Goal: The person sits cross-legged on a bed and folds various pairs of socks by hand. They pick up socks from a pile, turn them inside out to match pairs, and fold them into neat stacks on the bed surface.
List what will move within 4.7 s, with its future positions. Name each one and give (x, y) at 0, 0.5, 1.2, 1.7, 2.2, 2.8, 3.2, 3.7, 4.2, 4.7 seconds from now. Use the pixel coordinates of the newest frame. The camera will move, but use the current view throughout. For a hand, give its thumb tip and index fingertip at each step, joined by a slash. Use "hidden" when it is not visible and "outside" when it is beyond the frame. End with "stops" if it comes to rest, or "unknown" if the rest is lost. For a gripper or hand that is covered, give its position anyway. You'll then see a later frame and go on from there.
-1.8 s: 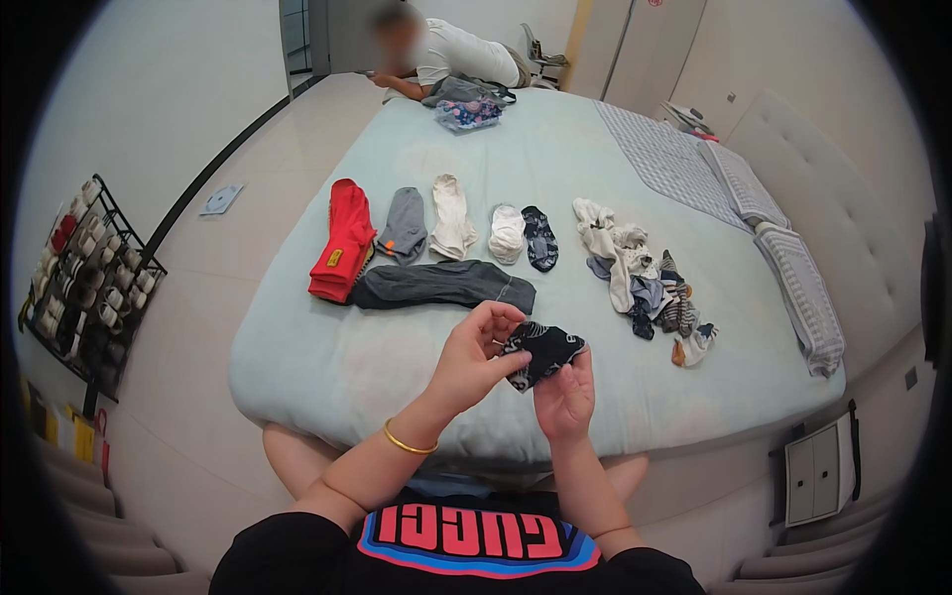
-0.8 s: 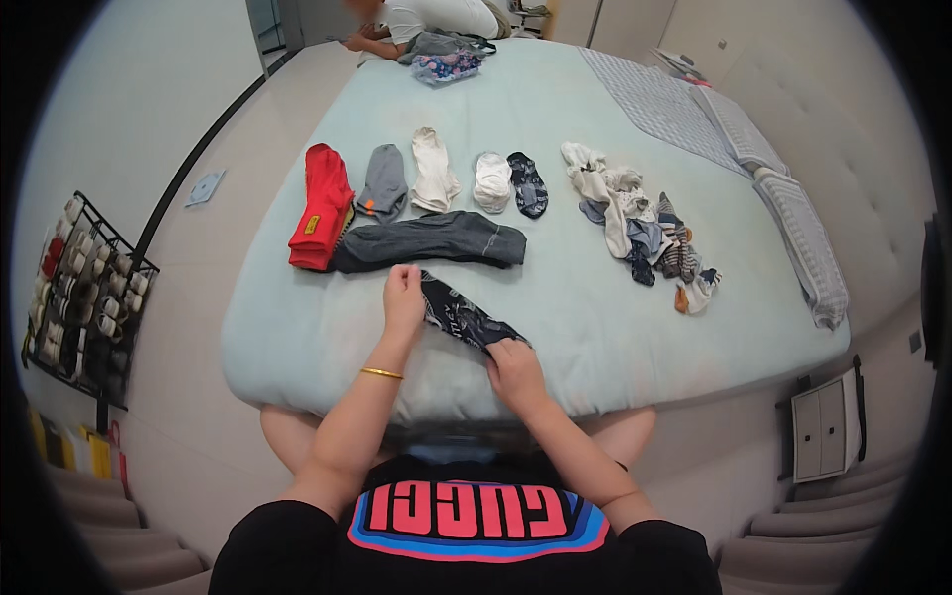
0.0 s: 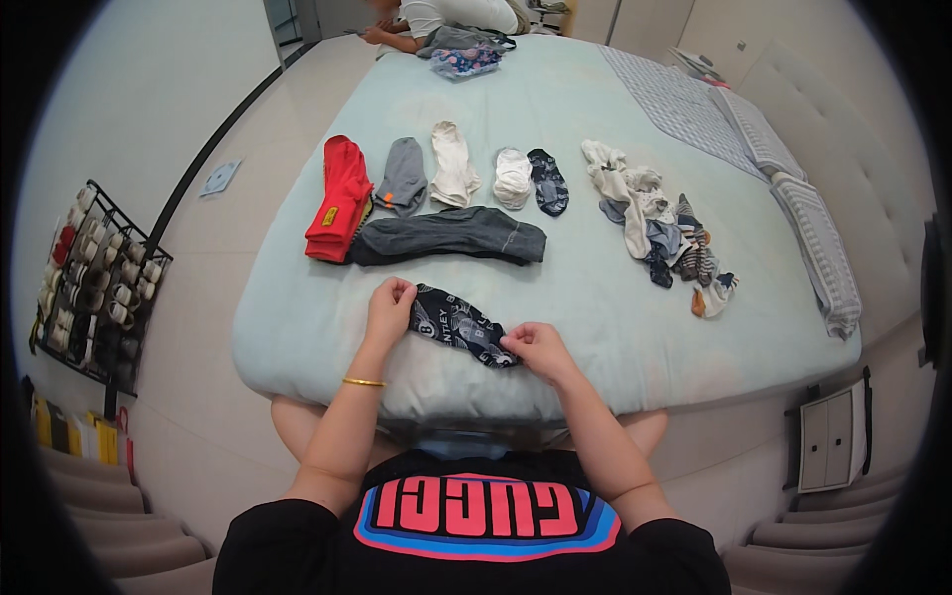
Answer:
black sock with white lettering: (461, 326) (502, 315) (481, 317) (487, 313) (487, 312) (507, 313) stops
left hand: (413, 287)/(410, 290) (481, 303)/(479, 295) (531, 291)/(530, 293) (533, 301)/(528, 285) (528, 296)/(523, 280) (452, 297)/(443, 287) (493, 324)/(491, 290) (485, 408)/(495, 366) (497, 407)/(496, 397) (530, 369)/(532, 363)
right hand: (505, 339)/(507, 339) (552, 300)/(548, 305) (543, 321)/(552, 314) (555, 319)/(556, 318) (550, 325)/(554, 318) (562, 309)/(571, 309) (537, 322)/(550, 288) (516, 404)/(523, 364) (613, 322)/(612, 319) (640, 272)/(645, 265)

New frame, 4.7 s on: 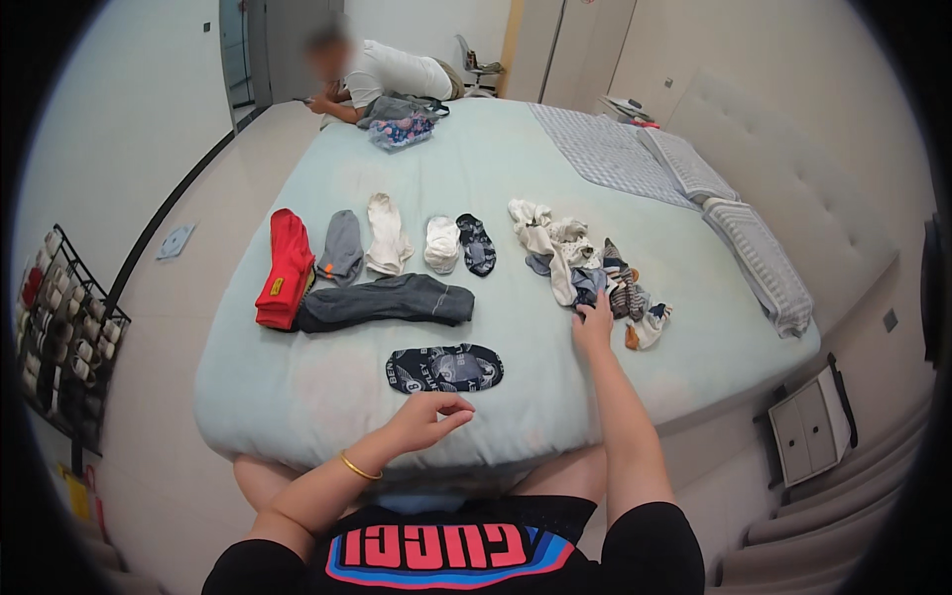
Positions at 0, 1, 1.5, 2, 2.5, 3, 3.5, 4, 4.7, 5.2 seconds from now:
dark speckled sock with grey lining: (589, 283) (472, 344) (469, 336) (455, 350) (473, 360) (457, 370) (465, 371) (490, 380) (458, 343) (413, 379)
left hand: (469, 417)/(471, 412) (478, 333)/(465, 290) (447, 318)/(445, 321) (422, 318)/(423, 320) (437, 344)/(441, 332) (401, 338)/(414, 342) (394, 327)/(410, 327) (461, 368)/(481, 374) (435, 318)/(436, 316) (358, 353)/(362, 354)
right hand: (574, 318)/(578, 311) (489, 350)/(487, 317) (505, 348)/(502, 336) (522, 351)/(533, 338) (516, 344)/(516, 334) (525, 350)/(496, 351) (540, 351)/(498, 348) (574, 366)/(503, 340) (479, 370)/(467, 344) (459, 387)/(463, 372)

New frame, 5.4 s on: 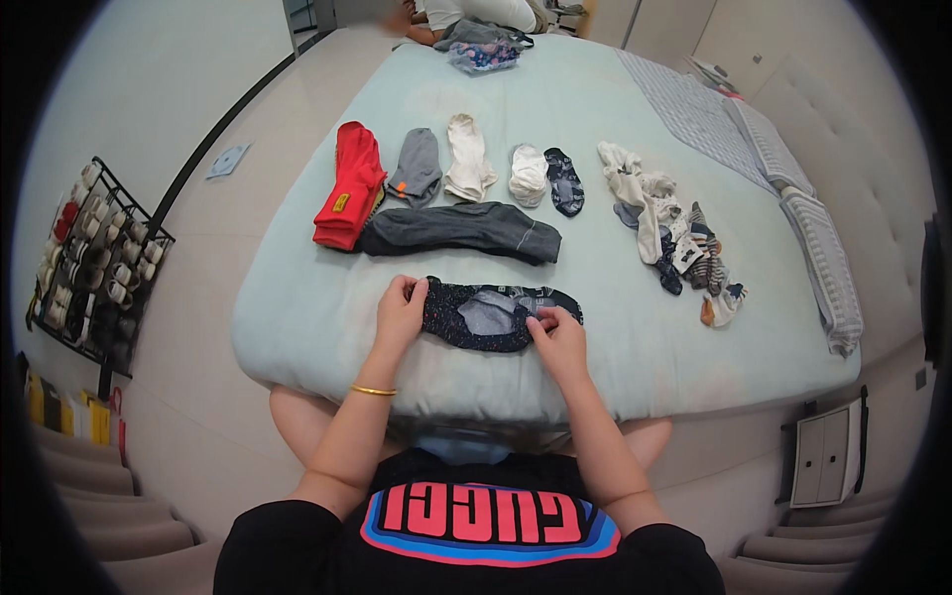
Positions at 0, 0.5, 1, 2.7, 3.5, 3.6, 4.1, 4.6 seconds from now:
dark speckled sock with grey lining: (482, 318) (523, 307) (636, 306) (645, 313) stops
navy diamond-patterned sock: (669, 277) (669, 277) (669, 277) (530, 276) (543, 313) (531, 317) (536, 291) (491, 270)
left hand: (420, 283)/(419, 287) (460, 272)/(461, 276) (586, 281)/(580, 280) (514, 238)/(526, 231) (540, 289)/(553, 266) (537, 305)/(550, 281) (504, 305)/(511, 284) (463, 235)/(462, 243)
right hand: (536, 321)/(541, 318) (577, 303)/(581, 295) (673, 306)/(677, 300) (563, 263)/(555, 250) (564, 293)/(558, 275) (564, 290)/(557, 275) (581, 278)/(586, 268) (495, 320)/(507, 310)

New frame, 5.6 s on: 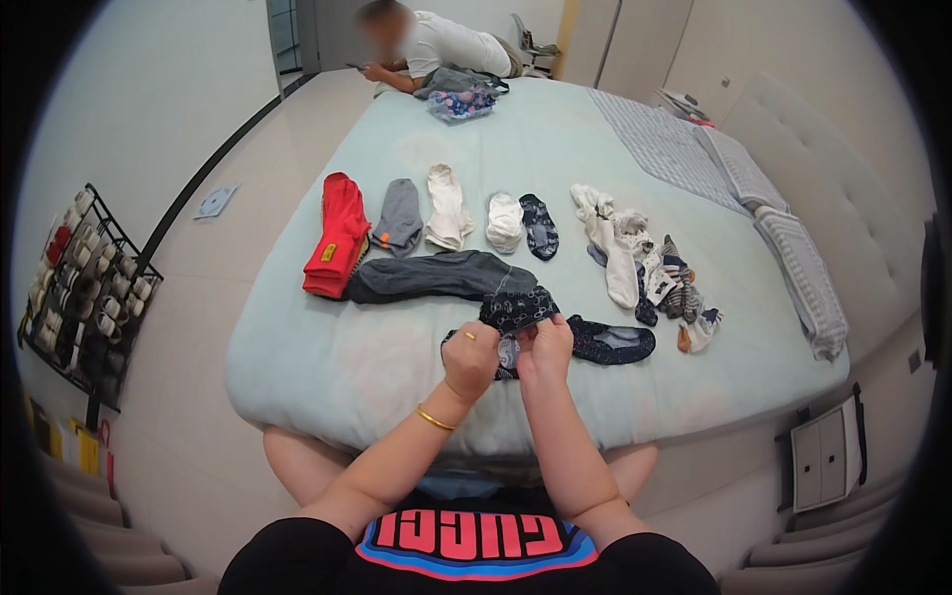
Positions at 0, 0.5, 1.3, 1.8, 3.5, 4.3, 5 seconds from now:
navy diamond-patterned sock: (518, 309) (527, 296) (501, 310) (484, 342) (492, 388) (578, 302) (593, 308)
left hand: (488, 334)/(489, 339) (498, 345)/(500, 346) (484, 259)/(483, 266) (443, 287)/(447, 294) (442, 356)/(441, 363) (534, 280)/(528, 284) (568, 293)/(569, 277)
right hand: (536, 306)/(539, 304) (562, 297)/(542, 270) (492, 370)/(502, 355) (514, 397)/(525, 382) (545, 388)/(557, 391) (626, 300)/(631, 300) (619, 304)/(623, 293)

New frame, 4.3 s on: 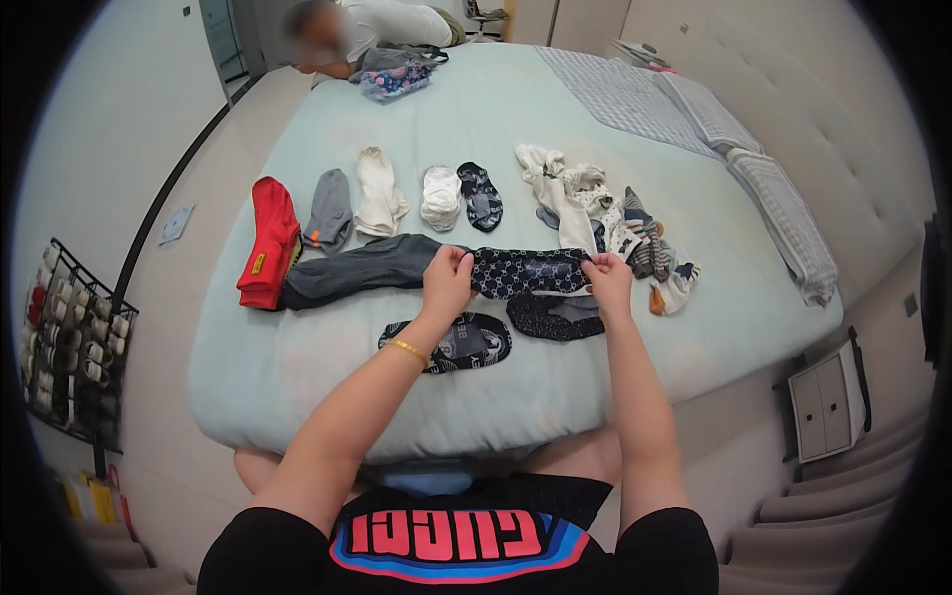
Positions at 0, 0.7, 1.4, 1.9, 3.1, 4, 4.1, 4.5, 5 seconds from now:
dark speckled sock with grey lining: (558, 317) (558, 317) (565, 317) (561, 337) stops
navy diamond-patterned sock: (530, 272) (548, 276) (572, 279) (575, 280) (530, 279) stops
dark speckled sock with grey lining: (547, 217) (547, 217) (547, 217) (547, 217) (547, 217) (559, 232) (551, 250) (454, 314) (439, 341)
left hand: (470, 258)/(466, 263) (514, 266)/(514, 247) (519, 311)/(510, 303) (537, 270)/(530, 249) (524, 310)/(523, 278) (518, 289)/(507, 255) (519, 277)/(504, 240) (434, 294)/(433, 286) (401, 316)/(382, 305)
right hand: (582, 265)/(587, 264) (575, 270)/(579, 257) (608, 301)/(615, 303) (608, 290)/(613, 288) (582, 238)/(593, 237) (576, 218)/(574, 219) (572, 225)/(569, 226) (478, 305)/(480, 277) (456, 337)/(458, 330)

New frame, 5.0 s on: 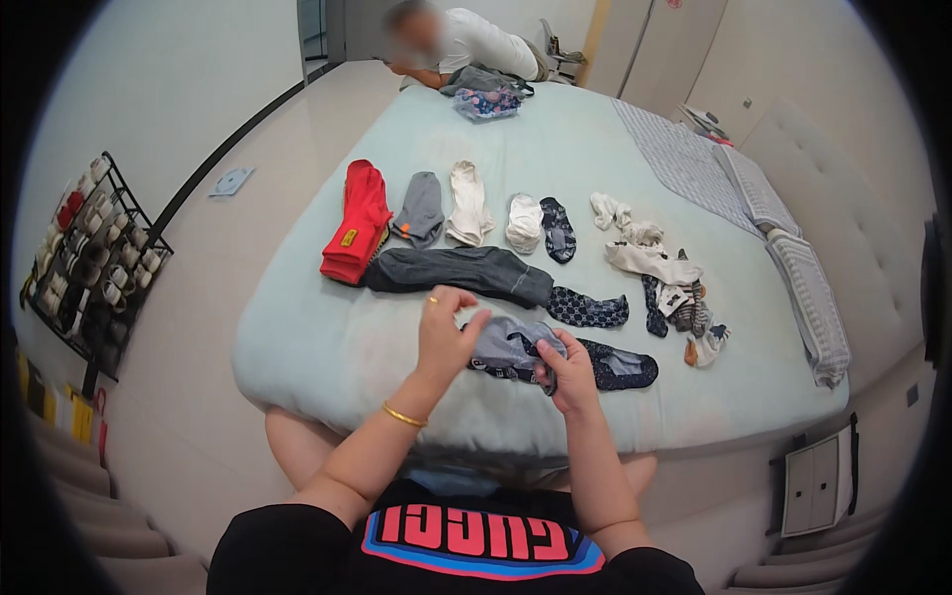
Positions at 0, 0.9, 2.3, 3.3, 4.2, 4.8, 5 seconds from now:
dark speckled sock with grey lining: (515, 347) (502, 353) (509, 359) (533, 308) (539, 339) (539, 350) (544, 356)
left hand: (491, 316)/(476, 303) (481, 331)/(487, 327) (452, 307)/(483, 308) (458, 322)/(483, 328) (512, 329)/(502, 317) (529, 329)/(526, 315) (534, 343)/(528, 325)
right hand: (537, 344)/(538, 339) (518, 358)/(527, 347) (591, 357)/(561, 345) (580, 300)/(567, 296) (576, 308)/(564, 307) (568, 315)/(553, 315) (569, 315)/(552, 314)

